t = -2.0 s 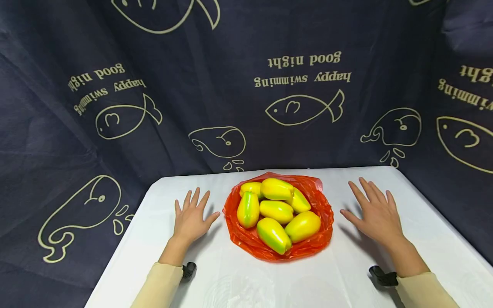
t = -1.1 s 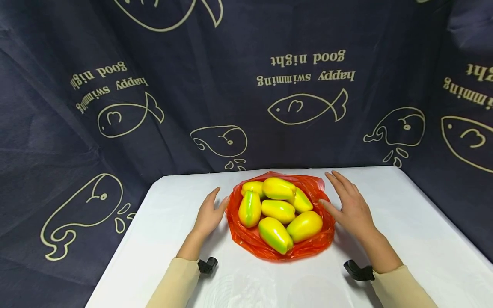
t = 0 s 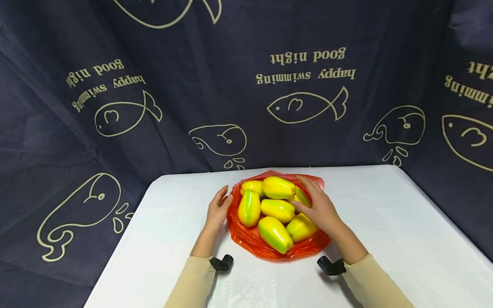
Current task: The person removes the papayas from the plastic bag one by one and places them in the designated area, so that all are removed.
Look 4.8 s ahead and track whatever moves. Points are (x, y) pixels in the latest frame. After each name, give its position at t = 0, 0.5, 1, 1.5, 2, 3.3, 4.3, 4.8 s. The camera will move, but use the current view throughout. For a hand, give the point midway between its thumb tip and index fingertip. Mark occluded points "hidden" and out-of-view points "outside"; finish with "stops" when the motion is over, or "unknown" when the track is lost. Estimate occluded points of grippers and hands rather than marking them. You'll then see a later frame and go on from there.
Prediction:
yellow papaya: (279, 188) (279, 188) (279, 188) (278, 188) (282, 188) (328, 174) (349, 182) (351, 189)
right hand: (295, 190) (288, 188) (283, 187) (280, 187) (285, 187) (334, 174) (356, 185) (360, 191)

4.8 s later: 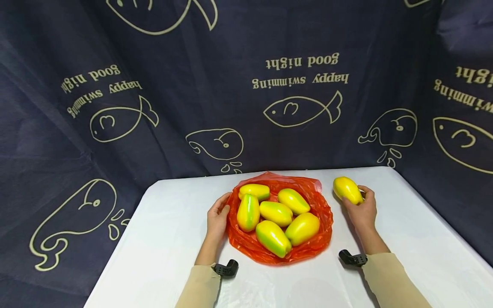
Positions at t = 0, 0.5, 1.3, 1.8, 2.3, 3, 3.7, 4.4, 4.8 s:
right hand: (356, 193) (353, 195) (353, 194) (354, 194) (356, 189) (340, 180) (304, 194) (285, 209) (278, 217)

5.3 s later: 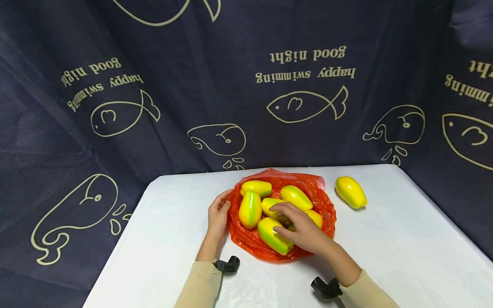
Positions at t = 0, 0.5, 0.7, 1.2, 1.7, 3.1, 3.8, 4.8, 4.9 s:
yellow papaya with green stripe: (275, 235) (275, 235) (273, 236) (272, 237) (272, 234) (300, 205) (332, 201) (369, 193) (372, 193)
right hand: (272, 222) (266, 226) (265, 228) (262, 231) (263, 229) (300, 195) (334, 189) (374, 182) (377, 183)

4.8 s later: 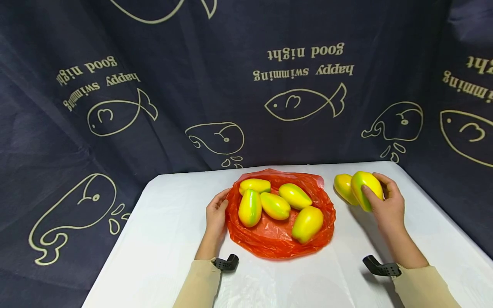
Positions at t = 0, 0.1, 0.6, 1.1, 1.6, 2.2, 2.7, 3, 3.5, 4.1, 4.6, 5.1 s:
yellow papaya with green stripe: (367, 191) (371, 191) (379, 192) (379, 194) (375, 193) stops
right hand: (372, 180) (376, 180) (385, 181) (384, 182) unknown

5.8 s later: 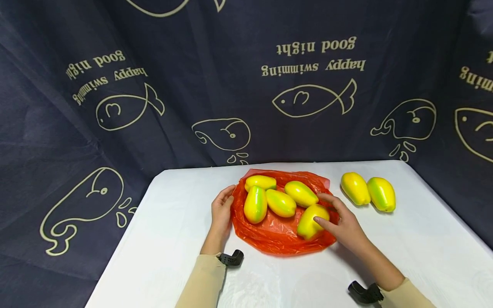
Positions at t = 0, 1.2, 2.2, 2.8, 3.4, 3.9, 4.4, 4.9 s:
plump yellow papaya: (313, 222) (312, 220) (309, 220) (307, 221) (314, 212) (327, 200) (339, 193) (353, 189)
right hand: (318, 207) (315, 216) (316, 219) (317, 221) (323, 211) (338, 202) (349, 196) (363, 193)

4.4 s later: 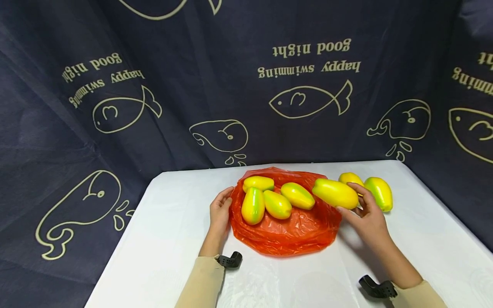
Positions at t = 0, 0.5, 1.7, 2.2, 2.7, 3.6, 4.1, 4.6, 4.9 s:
plump yellow papaya: (336, 193) (350, 189) (389, 186) (402, 188) (409, 192) (409, 199) stops
right hand: (346, 196) (360, 193) (397, 189) (410, 190) (419, 195) (416, 200) stops

